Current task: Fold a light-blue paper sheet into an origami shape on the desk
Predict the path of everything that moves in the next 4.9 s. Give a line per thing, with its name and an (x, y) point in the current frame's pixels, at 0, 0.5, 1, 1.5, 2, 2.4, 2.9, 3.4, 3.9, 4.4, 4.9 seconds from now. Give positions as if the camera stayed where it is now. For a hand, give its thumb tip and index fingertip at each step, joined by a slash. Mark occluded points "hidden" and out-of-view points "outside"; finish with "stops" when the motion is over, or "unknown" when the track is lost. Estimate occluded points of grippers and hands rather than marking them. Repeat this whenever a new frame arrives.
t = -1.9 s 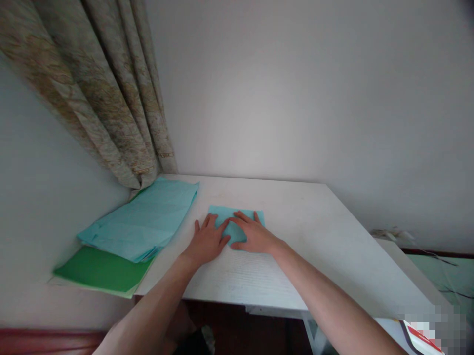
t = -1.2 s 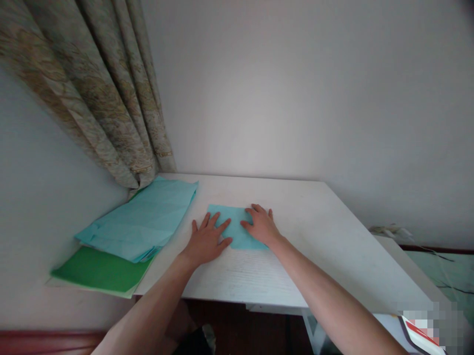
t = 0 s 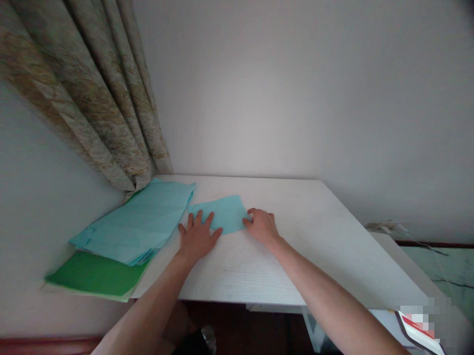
folded light-blue paper sheet: (220, 216) (217, 213) (219, 212) (229, 222) (231, 224) (232, 224) (229, 216) (227, 215) (226, 220) (227, 231) (227, 225)
right hand: (245, 218)/(247, 213) (239, 226)/(243, 210) (237, 220)/(239, 205) (236, 226)/(240, 206) (241, 220)/(246, 205) (241, 218)/(248, 205) (235, 229)/(244, 204) (239, 219)/(254, 198) (249, 213)/(260, 197) (247, 218)/(251, 202) (243, 222)/(243, 219)

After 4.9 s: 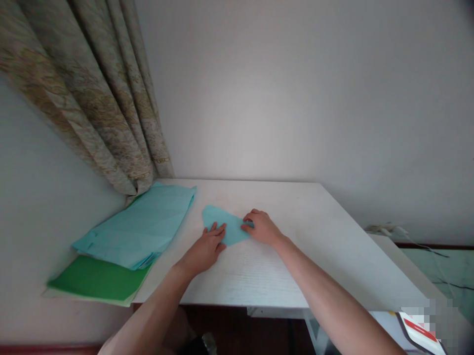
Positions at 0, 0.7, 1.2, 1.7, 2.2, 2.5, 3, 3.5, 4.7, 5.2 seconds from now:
folded light-blue paper sheet: (228, 228) (229, 236) (238, 247) (224, 235) (238, 248) (235, 248) stops
left hand: (223, 244)/(228, 233) (225, 238)/(230, 232) (239, 251)/(237, 236) (229, 247)/(225, 228) (242, 264)/(243, 239) (230, 242)/(235, 231) (217, 240)/(228, 230) (217, 256)/(210, 243) (239, 271)/(235, 241) (233, 263)/(233, 238)
right hand: (243, 225)/(243, 222) (236, 229)/(231, 230) (239, 228)/(234, 220) (237, 240)/(238, 244) (241, 226)/(235, 219) (235, 233)/(232, 218) unknown

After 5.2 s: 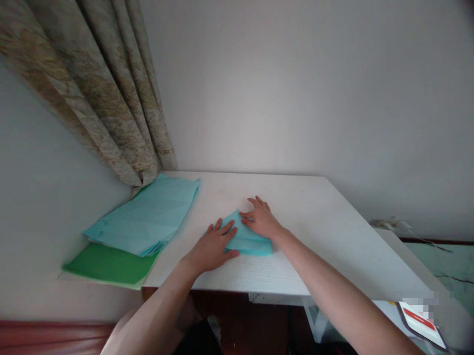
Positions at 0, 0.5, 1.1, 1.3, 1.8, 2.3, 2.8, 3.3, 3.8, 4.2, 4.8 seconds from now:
folded light-blue paper sheet: (240, 237) (239, 235) (237, 238) (233, 237) (237, 246) (237, 245) (248, 246) (255, 249) (255, 250) (255, 250) (255, 246)
left hand: (238, 252)/(237, 229) (233, 247)/(239, 230) (231, 232)/(228, 234) (227, 230)/(228, 219) (233, 247)/(240, 233) (233, 247)/(236, 231) (239, 254)/(240, 243) (246, 268)/(246, 236) (248, 273)/(245, 234) (246, 271)/(244, 231) (244, 263)/(250, 244)
right hand: (243, 220)/(239, 214) (247, 231)/(242, 220) (242, 238)/(242, 232) (244, 228)/(242, 213) (240, 221)/(250, 199) (236, 240)/(241, 203) (245, 215)/(253, 199) (243, 219)/(242, 213) (243, 220)/(242, 217) (243, 220)/(243, 219) (242, 223)/(238, 215)

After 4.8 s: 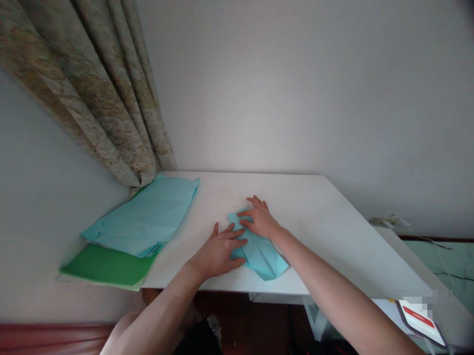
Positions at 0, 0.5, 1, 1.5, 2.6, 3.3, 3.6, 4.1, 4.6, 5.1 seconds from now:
folded light-blue paper sheet: (255, 246) (255, 246) (237, 231) (234, 233) (235, 238) (239, 242) (239, 242) (245, 253) stops
left hand: (243, 263)/(249, 244) (242, 258)/(248, 246) (228, 241)/(232, 231) (228, 236)/(228, 228) (234, 259)/(235, 226) (234, 268)/(237, 226) (233, 271)/(236, 234) (237, 281)/(242, 250) (236, 277)/(242, 247) (235, 259)/(240, 239)
right hand: (241, 223)/(237, 215) (242, 223)/(238, 216) (239, 229)/(236, 228) (241, 248)/(236, 238) (233, 264)/(221, 236) (234, 237)/(234, 210) (237, 224)/(239, 203) (247, 211)/(245, 206) (249, 211)/(246, 206) (241, 251)/(235, 205)

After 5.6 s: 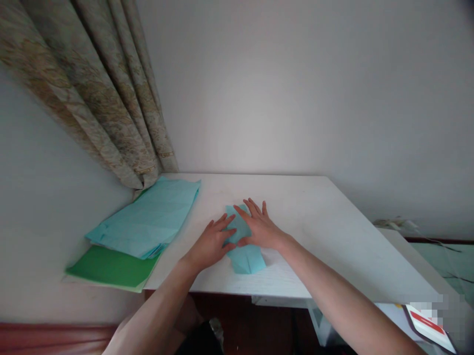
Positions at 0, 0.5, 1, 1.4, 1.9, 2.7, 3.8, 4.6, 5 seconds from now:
folded light-blue paper sheet: (241, 241) (240, 242) (238, 241) (241, 244) (238, 243) (229, 227) (234, 247) (239, 269) (244, 261)
left hand: (236, 245)/(238, 233) (236, 261)/(241, 235) (237, 264)/(236, 229) (237, 269)/(239, 235) (235, 250)/(236, 232) (230, 224)/(231, 225) (233, 234)/(222, 242) (229, 221)/(228, 231) (233, 226)/(230, 238)
right hand: (238, 247)/(235, 206) (248, 273)/(228, 220) (238, 227)/(236, 204) (245, 221)/(242, 203) (240, 225)/(237, 214) (237, 222)/(232, 217) (239, 214)/(246, 221) (232, 236)/(242, 242) (235, 225)/(252, 233)

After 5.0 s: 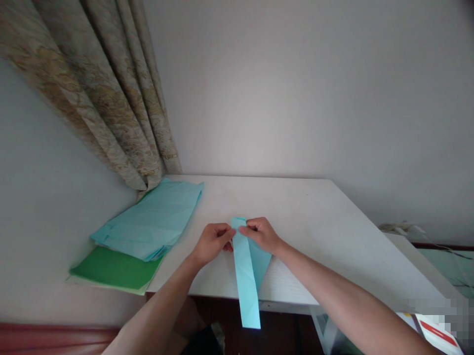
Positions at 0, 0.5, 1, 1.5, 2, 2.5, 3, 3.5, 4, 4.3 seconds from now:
folded light-blue paper sheet: (248, 265) (243, 255) (248, 231) (250, 227) (250, 227) (246, 232) (243, 255) (251, 272) (251, 272) (252, 284)
left hand: (237, 230)/(233, 242) (238, 234)/(232, 246) (241, 244)/(230, 256) (241, 253)/(233, 261) (241, 253)/(231, 263) (239, 247)/(230, 261) (237, 241)/(231, 253) (233, 229)/(228, 243) (229, 225)/(228, 237) (234, 231)/(230, 245)
right hand: (239, 229)/(255, 236) (238, 230)/(252, 236) (251, 211)/(265, 220) (254, 207)/(266, 216) (254, 208)/(266, 216) (249, 212)/(259, 221) (238, 231)/(252, 236) (238, 247)/(252, 247) (238, 248)/(252, 249) (237, 238)/(248, 246)

